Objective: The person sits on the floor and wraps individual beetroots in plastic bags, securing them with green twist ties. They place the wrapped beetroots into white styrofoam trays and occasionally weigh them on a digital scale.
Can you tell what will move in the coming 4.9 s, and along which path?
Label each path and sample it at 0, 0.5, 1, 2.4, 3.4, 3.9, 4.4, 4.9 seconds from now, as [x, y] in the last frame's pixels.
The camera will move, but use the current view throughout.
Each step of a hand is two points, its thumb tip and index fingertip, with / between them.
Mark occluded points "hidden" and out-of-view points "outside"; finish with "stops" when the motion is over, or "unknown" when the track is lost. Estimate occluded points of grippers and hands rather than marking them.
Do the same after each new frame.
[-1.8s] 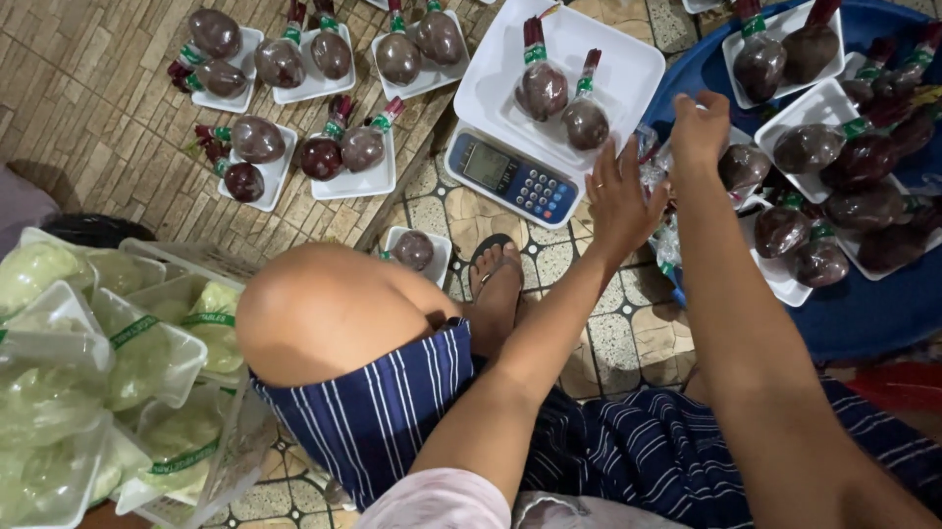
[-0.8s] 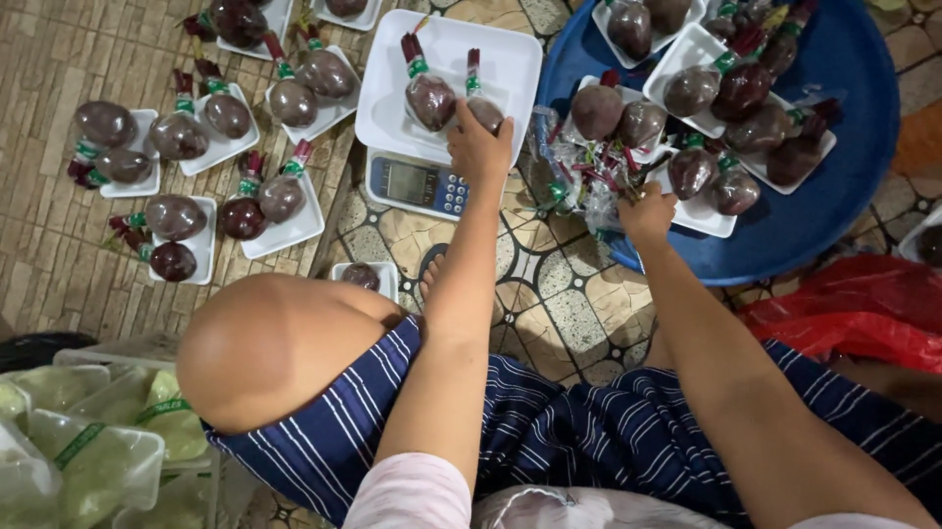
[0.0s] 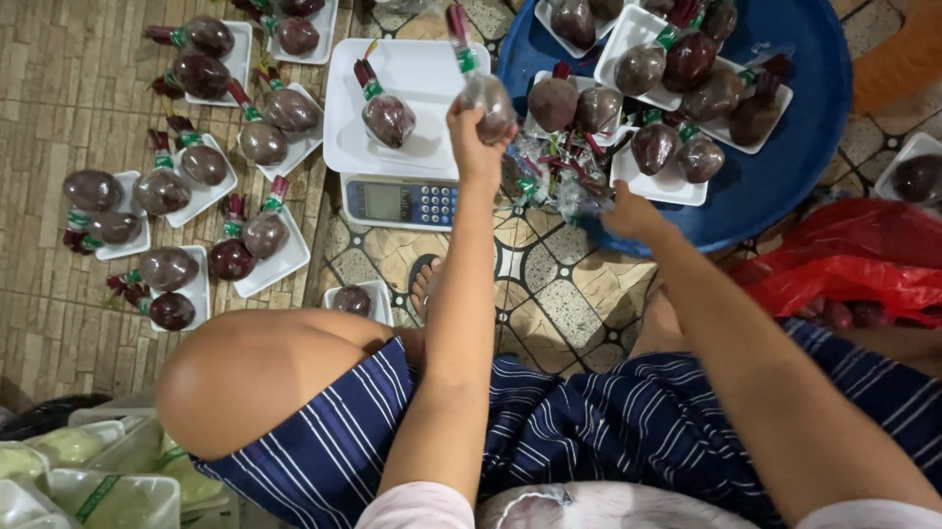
plastic-wrapped beetroot: [486, 106] [558, 86] [569, 103] [581, 114] [584, 138] [582, 144] [596, 120] [591, 121]
knife with clear and green handle: [601, 201] [831, 184] hidden hidden outside [708, 43] [689, 16] hidden
green tape tie: [467, 62] [545, 14] [568, 17] [575, 36] [587, 49] [581, 55] [585, 47] [579, 46]
left hand: [482, 106]/[469, 94] [534, 73]/[555, 48] [543, 69]/[590, 44] [566, 52]/[582, 48] [563, 56]/[607, 53] [558, 97]/[607, 58] [591, 88]/[591, 41] [588, 83]/[585, 30]
right hand: [605, 213]/[619, 178] [712, 97]/[687, 26] [651, 103]/[611, 42] [620, 108]/[592, 21] [634, 118]/[603, 52] [650, 112]/[614, 33] [646, 100]/[616, 23] [622, 108]/[610, 15]

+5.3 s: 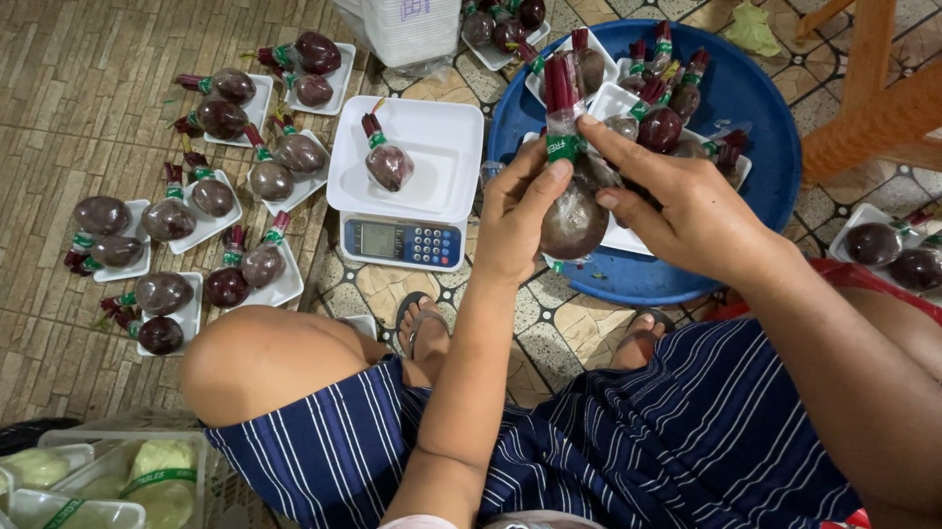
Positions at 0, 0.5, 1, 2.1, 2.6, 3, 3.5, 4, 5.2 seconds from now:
plastic-wrapped beetroot: [571, 215] [576, 221] [552, 196] [569, 197] [575, 195] [571, 202] [570, 203] [567, 194] [525, 166]
knife with clear and green handle: hidden hidden hidden [653, 295] [654, 287] [655, 287] [659, 299] [645, 295] [633, 283]
green tape tie: [561, 147] [566, 147] [539, 129] [564, 166] [565, 168] [555, 170] [557, 173] [559, 171] [489, 112]
left hand: [563, 168]/[573, 142] [561, 169]/[573, 145] [524, 152]/[558, 139] [574, 188]/[559, 148] [575, 188]/[563, 149] [564, 192]/[556, 156] [568, 193]/[552, 156] [574, 192]/[554, 154] [503, 147]/[509, 139]
right hand: [603, 199]/[588, 119] [610, 196]/[591, 118] [612, 199]/[577, 143] [615, 188]/[586, 129] [618, 180]/[585, 133] [613, 172]/[573, 140] [612, 195]/[576, 141] [608, 191]/[577, 139] [576, 213]/[572, 191]

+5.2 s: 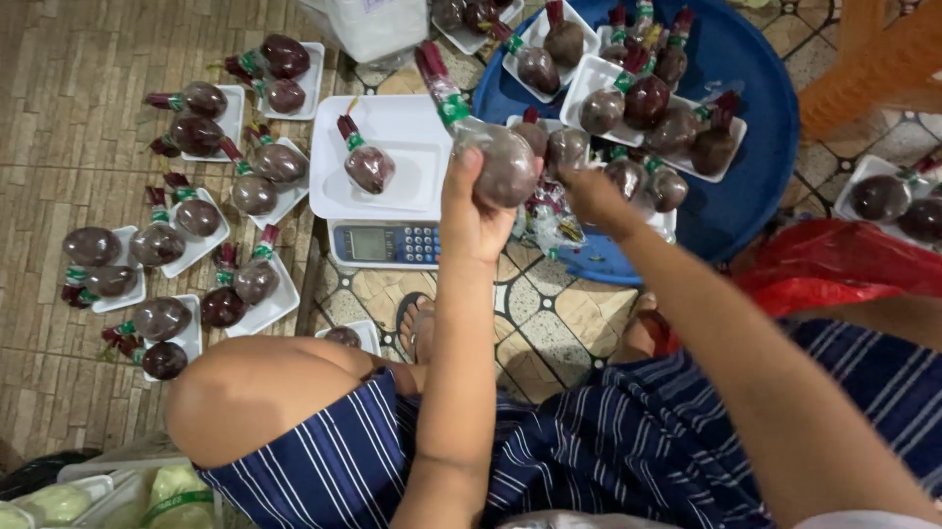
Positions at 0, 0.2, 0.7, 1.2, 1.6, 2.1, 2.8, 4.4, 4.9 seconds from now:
plastic-wrapped beetroot: [496, 162] [492, 164] [512, 154] [528, 153] [539, 162] [571, 210] [564, 237] [520, 179] [532, 200]
green tape tie: [452, 109] [458, 108] [500, 109] [530, 111] [541, 122] [575, 146] [612, 163] [669, 45] [710, 26]
left hand: [470, 144]/[477, 134] [485, 152]/[474, 127] [536, 166]/[494, 118] [565, 166]/[516, 118] [574, 177]/[529, 128] [560, 215]/[570, 164] [568, 241]/[592, 203] [513, 171]/[521, 144] [521, 187]/[549, 161]
right hand: [563, 198]/[558, 175] [565, 235]/[561, 211] [552, 79]/[550, 84] [551, 98]/[549, 105] [578, 109]/[575, 111] [586, 92]/[583, 104] [621, 136]/[601, 138] outside unknown

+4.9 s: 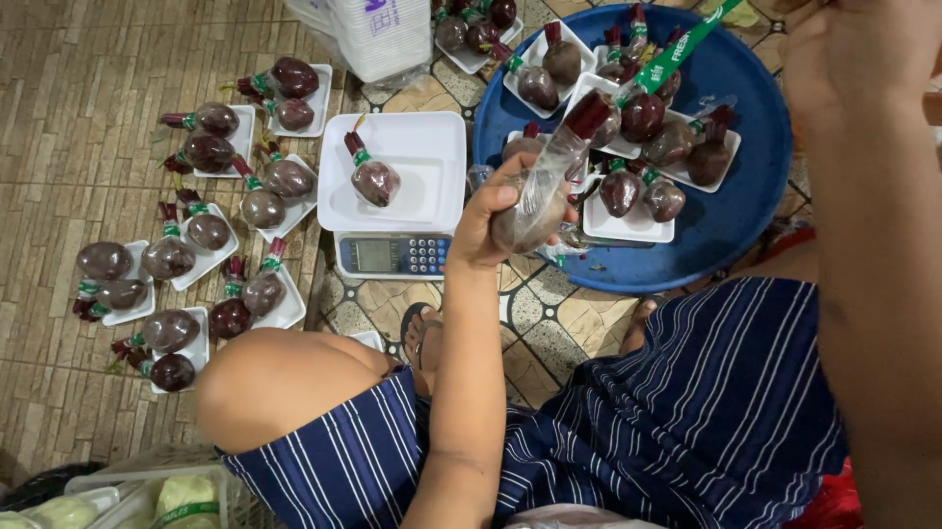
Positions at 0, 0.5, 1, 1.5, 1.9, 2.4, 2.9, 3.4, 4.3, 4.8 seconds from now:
plastic-wrapped beetroot: [530, 209] [547, 214] [542, 161] [558, 164] [560, 171] [541, 162] [510, 162] [545, 190] [536, 154] [504, 150]
green tape tie: [694, 43] [727, 29] [488, 128] hidden hidden hidden hidden hidden hidden hidden
left hand: [518, 196]/[545, 172] [540, 197]/[564, 173] [547, 165]/[522, 122] [580, 165]/[554, 134] [560, 150]/[547, 150] [520, 151]/[508, 130] [490, 141]/[490, 137] [487, 153]/[493, 150] [500, 152]/[485, 119] [541, 160]/[434, 116]

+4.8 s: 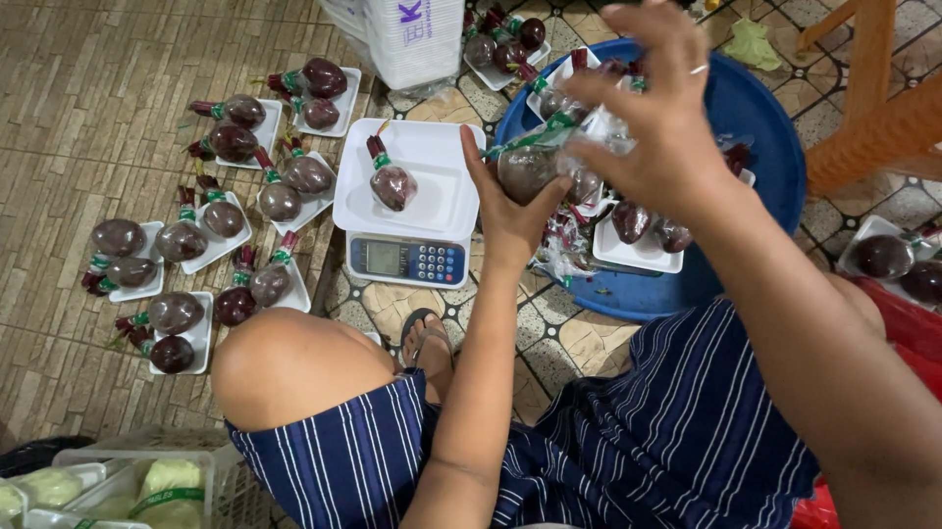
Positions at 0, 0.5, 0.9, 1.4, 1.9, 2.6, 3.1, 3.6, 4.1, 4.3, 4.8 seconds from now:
plastic-wrapped beetroot: [530, 169] [543, 169] [528, 169] [551, 182] [578, 206] [567, 193] [568, 190] [561, 179] [553, 178] [541, 176] [549, 175]
left hand: [567, 182]/[464, 129] [576, 191]/[483, 120] [532, 180]/[516, 145] [548, 188]/[553, 156] [566, 212]/[577, 173] [548, 185]/[580, 172] [560, 183]/[575, 170] [589, 194]/[548, 161] [563, 189]/[536, 160] [552, 175]/[516, 165] [553, 185]/[529, 151]
right hand: [571, 134]/[568, 83] [675, 39]/[672, 35] outside [630, 98]/[621, 78] [644, 153]/[603, 130] [594, 121]/[605, 120] [603, 111]/[615, 118] [619, 130]/[614, 131] [734, 37]/[728, 54] [703, 89]/[700, 89] [666, 118]/[664, 123]

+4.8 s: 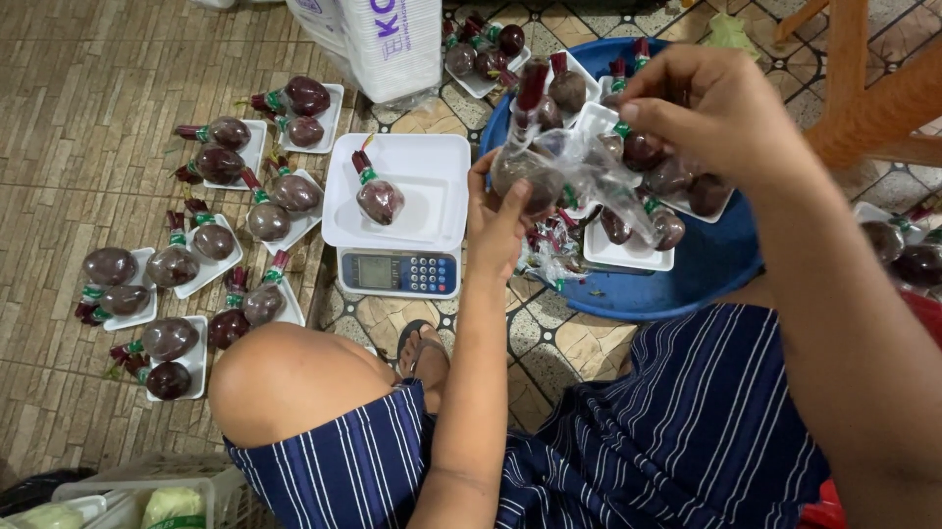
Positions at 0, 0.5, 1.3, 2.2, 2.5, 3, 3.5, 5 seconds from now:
plastic-wrapped beetroot: [524, 176] [537, 175] [536, 172] [535, 175] [531, 176] [539, 175] [537, 183] [565, 190]
left hand: [527, 187]/[504, 154] [547, 186]/[512, 153] [549, 182]/[509, 155] [558, 181]/[508, 156] [563, 186]/[507, 157] [557, 196]/[519, 157] [564, 200]/[519, 166] [551, 209]/[551, 166]
right hand: [631, 115]/[629, 120] [573, 130]/[578, 143] [582, 126]/[577, 136] [569, 140]/[573, 139] [583, 132]/[582, 142] [664, 71]/[655, 83] [602, 111]/[607, 117] [563, 155]/[566, 149]

